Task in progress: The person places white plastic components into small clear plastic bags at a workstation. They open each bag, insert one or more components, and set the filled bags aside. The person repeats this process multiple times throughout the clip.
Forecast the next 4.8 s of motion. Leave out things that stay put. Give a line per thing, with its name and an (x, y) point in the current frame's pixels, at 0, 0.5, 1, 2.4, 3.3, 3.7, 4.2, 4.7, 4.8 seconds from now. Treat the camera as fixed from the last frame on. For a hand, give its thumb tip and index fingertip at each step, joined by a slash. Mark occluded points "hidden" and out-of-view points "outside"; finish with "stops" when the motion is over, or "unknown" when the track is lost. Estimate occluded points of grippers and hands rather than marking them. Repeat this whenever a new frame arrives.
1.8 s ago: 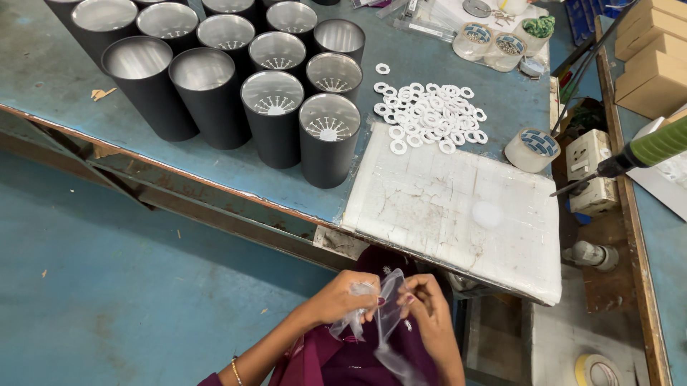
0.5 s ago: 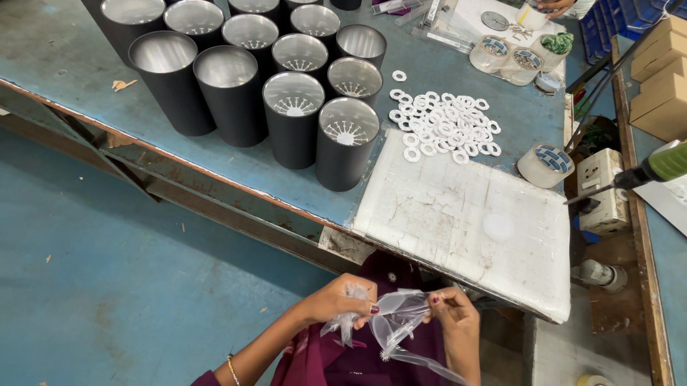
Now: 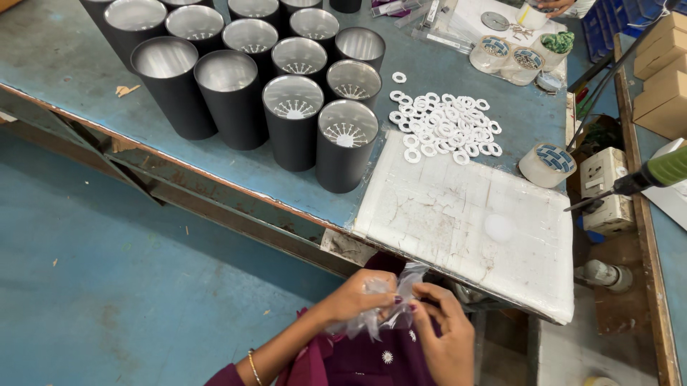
crumpled wad of clear plastic: (368, 309) (378, 307) (368, 310) (363, 301) (379, 302) (378, 312) (364, 315) (341, 295) (342, 295)
clear plastic sleeve: (404, 295) (405, 285) (404, 308) (393, 281) (402, 283) (397, 282) (404, 300) (386, 284) (386, 279)
translucent round plastic discs: hidden hidden hidden hidden hidden hidden (445, 292) (478, 307) (471, 311)
left hand: (394, 299)/(388, 304) (403, 293)/(399, 300) (389, 301)/(387, 308) (378, 289)/(382, 296) (397, 289)/(388, 286) (393, 305)/(387, 297) (380, 311)/(381, 310) (359, 283)/(372, 276) (359, 282)/(374, 276)
right hand: (419, 306)/(424, 288) (405, 303)/(414, 279) (438, 296)/(416, 291) (406, 295)/(396, 297) (417, 290)/(414, 298) (410, 289)/(410, 299) (456, 294)/(451, 297) (486, 303)/(476, 286) (484, 309)/(471, 291)

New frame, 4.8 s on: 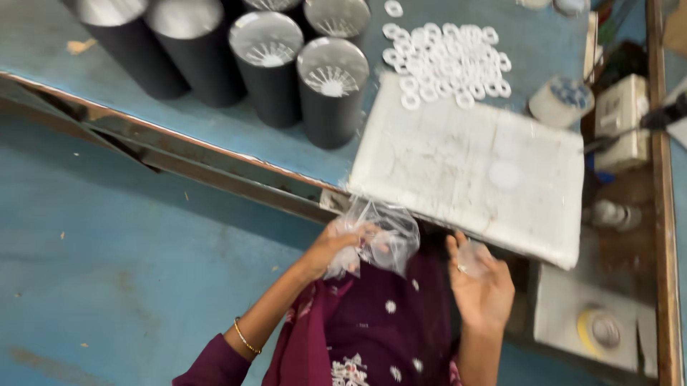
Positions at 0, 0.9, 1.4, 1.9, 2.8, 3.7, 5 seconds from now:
crumpled wad of clear plastic: (343, 252) (367, 266) (344, 260) (365, 271) (355, 267) (350, 256) (343, 263)
clear plastic sleeve: (386, 234) (401, 238) (409, 241) (415, 233) (403, 241) (394, 233) (393, 242)
translucent round plastic discs: (473, 259) (414, 261) (412, 265) (411, 270) (404, 269) (414, 270) (479, 279)
left hand: (360, 239)/(375, 232) (389, 255)/(386, 252) (368, 247)/(367, 249) (384, 253)/(383, 257) (374, 250)/(376, 254) (363, 233)/(367, 236) (368, 251)/(364, 252)
right hand: (486, 258)/(473, 241) (399, 254)/(397, 262) (428, 253)/(424, 260) (395, 260)/(402, 249) (402, 260)/(391, 255) (393, 258)/(396, 268) (447, 261)/(447, 266)

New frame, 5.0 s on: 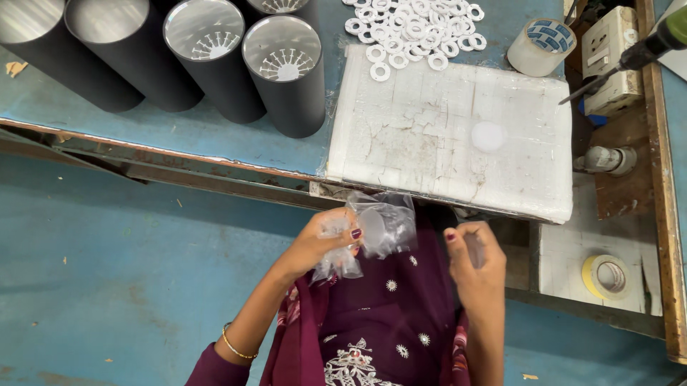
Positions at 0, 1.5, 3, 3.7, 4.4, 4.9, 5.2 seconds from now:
crumpled wad of clear plastic: (335, 252) (362, 251) (319, 216) (275, 224) (383, 256) (452, 258) (436, 252)
clear plastic sleeve: (382, 223) (420, 220) (377, 192) (328, 212) hidden hidden hidden
translucent round plastic discs: (473, 248) (411, 249) (521, 194) (470, 129) (485, 133) stops
left hand: (358, 237)/(355, 237) (377, 234)/(375, 234) (328, 190)/(337, 193) (285, 209)/(292, 203) (374, 232)/(390, 217) (460, 310)/(445, 216) (443, 251)/(457, 228)
right hand: (439, 234)/(440, 239) (381, 254)/(395, 238) (495, 199)/(506, 185) (453, 135)/(466, 111) (376, 269)/(396, 211) (461, 261)/(464, 236) (434, 256)/(437, 229)

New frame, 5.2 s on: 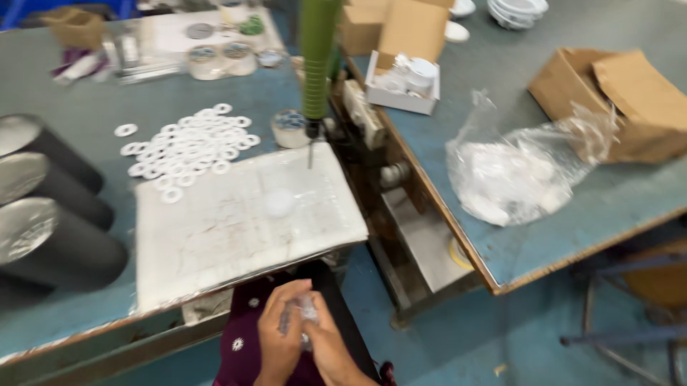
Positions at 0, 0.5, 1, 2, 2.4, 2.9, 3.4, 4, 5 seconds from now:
crumpled wad of clear plastic: (301, 316) (306, 319) (280, 328) (242, 336) (242, 333) (257, 334) (193, 258) (234, 344) (216, 344)
clear plastic sleeve of round discs: hidden hidden hidden (564, 139) (575, 126) (359, 220) (158, 212) (224, 269) (215, 267)
large clear bag of white parts: (515, 172) (515, 172) (515, 172) (518, 175) (376, 221) stops
left hand: (300, 312)/(300, 286) (312, 313)/(318, 303) (288, 307)/(292, 315) (239, 311)/(248, 315) (244, 311)/(248, 311) (267, 311)/(271, 274) (175, 243)/(167, 212) (233, 314)/(244, 312) (219, 319)/(222, 314)
right hand: (305, 320)/(300, 293) (308, 326)/(319, 306) (495, 177)/(504, 170) (597, 117)/(592, 125) (657, 78)/(650, 88) (377, 165)/(374, 163) (225, 223)/(210, 218) (266, 303)/(262, 305) (255, 308)/(253, 301)

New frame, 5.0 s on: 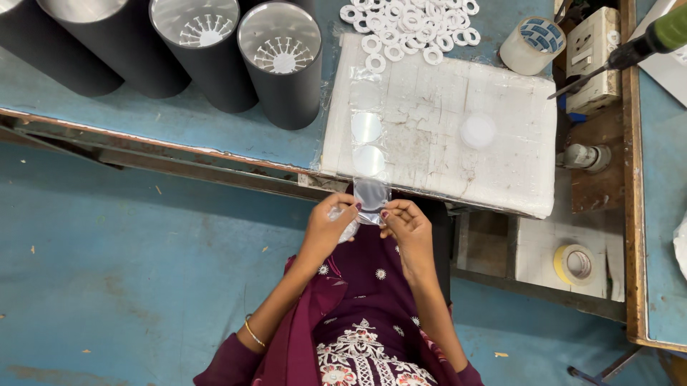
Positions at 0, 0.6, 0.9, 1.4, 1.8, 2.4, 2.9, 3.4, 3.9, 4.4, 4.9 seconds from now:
crumpled wad of clear plastic: (343, 224) (368, 230) (365, 237) (354, 233) (358, 229) (370, 225) (371, 221) (375, 226) (358, 224) (352, 227) (350, 232)
clear plastic sleeve of round discs: (368, 155) (389, 197) (362, 167) (370, 177) (372, 183) (389, 206) (394, 207) (406, 195) (401, 170) (395, 192) (392, 192)
left hand: (355, 206)/(356, 201) (378, 206)/(391, 202) (374, 215)/(389, 212) (363, 212)/(371, 214) (370, 211)/(374, 211) (384, 206)/(391, 207) (386, 207)/(392, 206) (391, 220)/(405, 208) (375, 221)/(372, 206) (373, 223)/(367, 225) (368, 222)/(366, 224)
right hand: (386, 213)/(385, 205) (390, 224)/(388, 206) (397, 213)/(402, 198) (397, 213)/(396, 211) (382, 222)/(389, 208) (396, 220)/(398, 203) (396, 219)/(398, 200) (414, 213)/(405, 205) (399, 197)/(388, 197) (405, 214)/(408, 201) (405, 224)/(399, 223)

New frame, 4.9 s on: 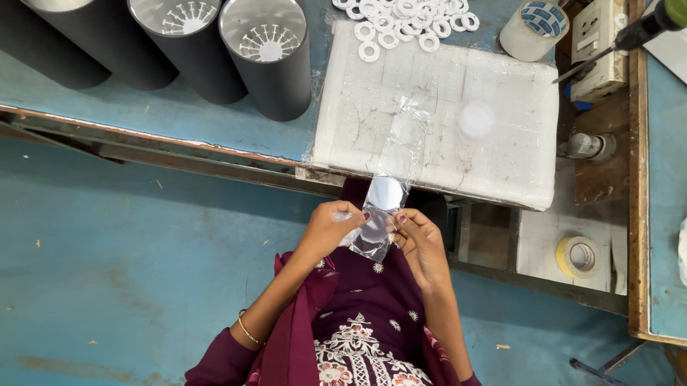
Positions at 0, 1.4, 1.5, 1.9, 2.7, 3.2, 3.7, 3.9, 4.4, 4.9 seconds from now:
crumpled wad of clear plastic: (346, 225) (356, 229) (356, 229) (347, 227) (363, 230) (367, 199) (371, 206) (369, 208) (372, 214) (365, 207)
clear plastic sleeve of round discs: (389, 184) (402, 202) (401, 202) (406, 213) (383, 209) (388, 192) (386, 174) (397, 186) (396, 202) (379, 204)
left hand: (364, 215)/(362, 217) (372, 215)/(378, 212) (371, 215)/(377, 214) (362, 213)/(370, 214) (384, 228)/(372, 225) (386, 199)/(381, 197) (383, 186)/(381, 194) (373, 186)/(373, 197) (385, 200)/(379, 208) (381, 188)/(389, 181)
right hand: (402, 217)/(396, 216) (382, 224)/(382, 223) (383, 225)/(382, 224) (401, 224)/(393, 216) (386, 210)/(395, 192) (398, 178)/(400, 161) (388, 175)/(386, 162) (417, 164)/(412, 158) (401, 163)/(406, 151) (400, 188)/(400, 190)

